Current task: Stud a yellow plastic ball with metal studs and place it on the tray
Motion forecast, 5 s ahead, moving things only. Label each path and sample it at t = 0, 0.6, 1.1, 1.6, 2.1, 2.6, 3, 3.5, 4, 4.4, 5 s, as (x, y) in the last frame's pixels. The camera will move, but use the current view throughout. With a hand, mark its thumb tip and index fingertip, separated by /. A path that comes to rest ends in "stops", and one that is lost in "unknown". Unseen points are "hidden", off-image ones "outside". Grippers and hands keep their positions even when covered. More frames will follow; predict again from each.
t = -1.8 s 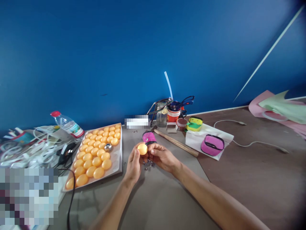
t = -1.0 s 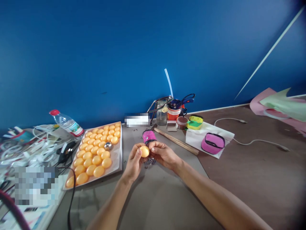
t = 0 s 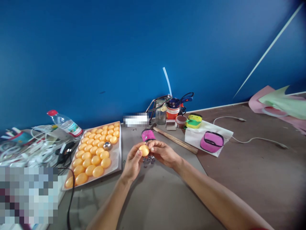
yellow plastic ball: (144, 150) (143, 150) (143, 150) (143, 150) (144, 150) (143, 148) (141, 146) stops
small metal stud: hidden hidden hidden (147, 150) (147, 149) (144, 148) (141, 146) (142, 147) (143, 148) (139, 146) (142, 147)
left hand: (140, 151)/(144, 145) (140, 150)/(144, 145) (141, 150)/(143, 144) (144, 151)/(145, 145) (146, 152)/(146, 145) (139, 147)/(143, 142) (138, 147)/(139, 141) stops
right hand: (152, 149)/(151, 149) (150, 150)/(150, 150) (149, 149)/(148, 150) (148, 149)/(149, 150) (148, 150)/(149, 150) (150, 147)/(152, 148) (151, 155)/(150, 155) (151, 155)/(151, 155) (150, 155)/(150, 156) (151, 149)/(150, 149) (150, 148)/(149, 147)

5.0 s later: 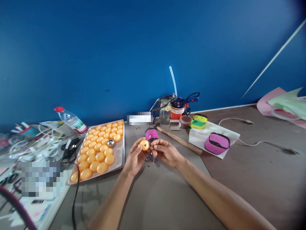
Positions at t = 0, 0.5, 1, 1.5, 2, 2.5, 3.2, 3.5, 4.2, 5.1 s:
small metal stud: (151, 146) (152, 147) (151, 148) (151, 148) (150, 148) (150, 148) (150, 148) (151, 148) (151, 148) (145, 144)
left hand: (142, 145)/(144, 139) (144, 147)/(147, 143) (144, 147)/(148, 143) (144, 147)/(147, 143) (143, 147)/(147, 143) (144, 146)/(147, 143) (146, 148)/(148, 143) (147, 148)/(148, 144) unknown
right hand: (154, 147)/(153, 145) (154, 148)/(154, 147) (154, 149)/(154, 148) (153, 149)/(153, 149) (153, 150)/(153, 149) (152, 150)/(153, 150) (152, 150)/(153, 151) (151, 150)/(153, 151) (151, 148)/(154, 149) (154, 154)/(153, 155)

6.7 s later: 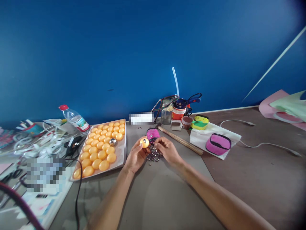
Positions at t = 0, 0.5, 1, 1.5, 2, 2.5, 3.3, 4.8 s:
left hand: (143, 144)/(146, 138) (145, 145)/(147, 139) (147, 146)/(148, 139) stops

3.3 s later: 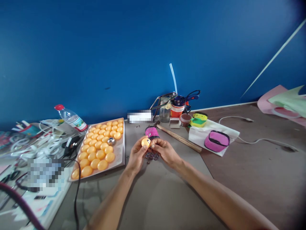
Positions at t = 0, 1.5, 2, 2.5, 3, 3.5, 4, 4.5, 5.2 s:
yellow plastic ball: (146, 143) (147, 143) (144, 142) (143, 142) (144, 142) (143, 142) (144, 142) (145, 143) (140, 139)
left hand: (146, 146)/(146, 138) (147, 145)/(147, 138) (142, 143)/(145, 137) (142, 144)/(144, 137) (143, 145)/(144, 137) (141, 143)/(144, 137) (145, 145)/(144, 138) (146, 145)/(146, 138) (139, 142)/(140, 135)
right hand: (151, 146)/(153, 148) (150, 144)/(154, 147) (155, 147)/(152, 148) (153, 153)/(152, 152) (153, 153)/(153, 153) (151, 154)/(152, 153) (153, 148)/(147, 139) (154, 147)/(145, 140) (152, 150)/(146, 147)

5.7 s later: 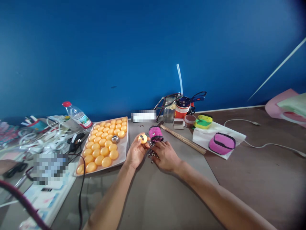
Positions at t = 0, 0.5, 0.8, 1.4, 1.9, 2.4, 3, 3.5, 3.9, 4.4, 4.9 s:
yellow plastic ball: (142, 139) (143, 139) (144, 140) (147, 141) (146, 141) (147, 141) (148, 141) (150, 141) stops
left hand: (142, 140)/(144, 134) (142, 140)/(145, 135) (143, 141)/(146, 135) (146, 141)/(148, 136) (145, 142)/(147, 137) (145, 141)/(148, 136) (145, 141)/(149, 136) (149, 143)/(151, 137) (150, 145)/(152, 138) stops
right hand: (153, 156)/(154, 152) (156, 151)/(156, 152) (155, 152)/(155, 151) (157, 149)/(156, 151) (156, 147)/(155, 150) (155, 145)/(155, 144) (157, 144)/(158, 144) stops

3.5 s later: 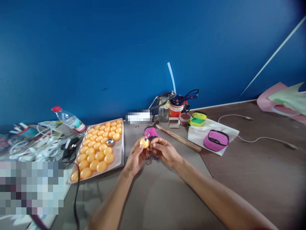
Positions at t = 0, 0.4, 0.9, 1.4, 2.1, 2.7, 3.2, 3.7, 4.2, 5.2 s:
left hand: (143, 145)/(146, 138) (145, 147)/(147, 140) (146, 148)/(147, 140) (146, 148)/(147, 140) (146, 149)/(146, 140) (147, 149)/(147, 140) (149, 149)/(148, 140) (147, 148)/(148, 140) (145, 147)/(146, 139) (146, 149)/(145, 143)
right hand: (153, 145)/(153, 145) (153, 146)/(154, 145) (153, 146)/(153, 146) (152, 146)/(153, 147) (152, 146)/(153, 147) (152, 147)/(153, 148) (152, 148)/(154, 147) (152, 144)/(154, 146) (153, 153)/(153, 152) (157, 150)/(155, 150)

